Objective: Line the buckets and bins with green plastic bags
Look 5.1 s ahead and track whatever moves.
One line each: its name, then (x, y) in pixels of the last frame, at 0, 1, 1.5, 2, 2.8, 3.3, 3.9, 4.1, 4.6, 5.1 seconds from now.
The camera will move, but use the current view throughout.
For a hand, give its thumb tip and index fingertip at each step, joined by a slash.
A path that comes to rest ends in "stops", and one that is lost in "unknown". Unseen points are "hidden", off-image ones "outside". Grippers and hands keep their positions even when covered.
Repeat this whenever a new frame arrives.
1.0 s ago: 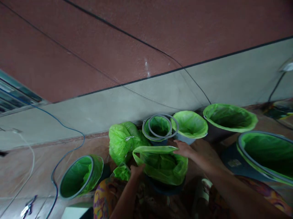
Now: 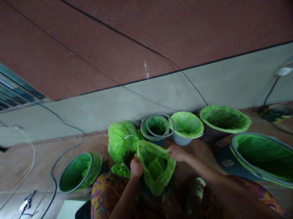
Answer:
green drawstring plastic bag: (156, 167) (150, 168) (150, 170) (147, 172) (146, 167) (148, 172) (149, 170) stops
left hand: (138, 159)/(141, 162) (129, 156)/(130, 160) (129, 167)/(131, 169) (124, 158)/(126, 161) unknown

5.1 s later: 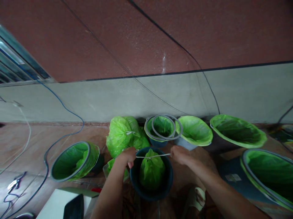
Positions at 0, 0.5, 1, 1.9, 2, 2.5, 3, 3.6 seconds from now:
left hand: (137, 158)/(136, 162) (154, 145)/(152, 154) (160, 154)/(159, 156) (152, 146)/(152, 152) (151, 146)/(152, 152) (151, 146)/(152, 152) (154, 154)/(155, 154) (146, 155)/(148, 157)

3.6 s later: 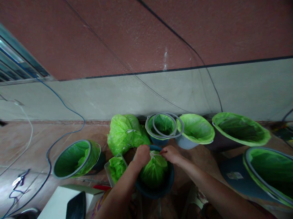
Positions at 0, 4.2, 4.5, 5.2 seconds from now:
green drawstring plastic bag: (154, 170) (119, 141) stops
thin green plastic bag: (117, 167) hidden (58, 164) (147, 161)
left hand: (148, 153)/(149, 155) (120, 137)/(121, 133) (117, 140)/(113, 131) (140, 147)/(146, 140)

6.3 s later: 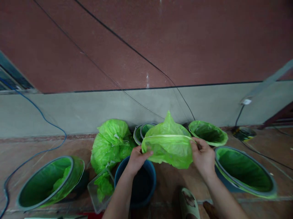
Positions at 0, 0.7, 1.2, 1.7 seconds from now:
thin green plastic bag: (168, 143) (167, 148) (163, 131) (172, 142)
left hand: (153, 152)/(152, 149) (130, 145)/(132, 140) (122, 145)/(123, 139) (147, 152)/(150, 142)
right hand: (192, 141)/(191, 140) (198, 137)/(197, 137) (206, 143)/(203, 137) (162, 152)/(158, 145)

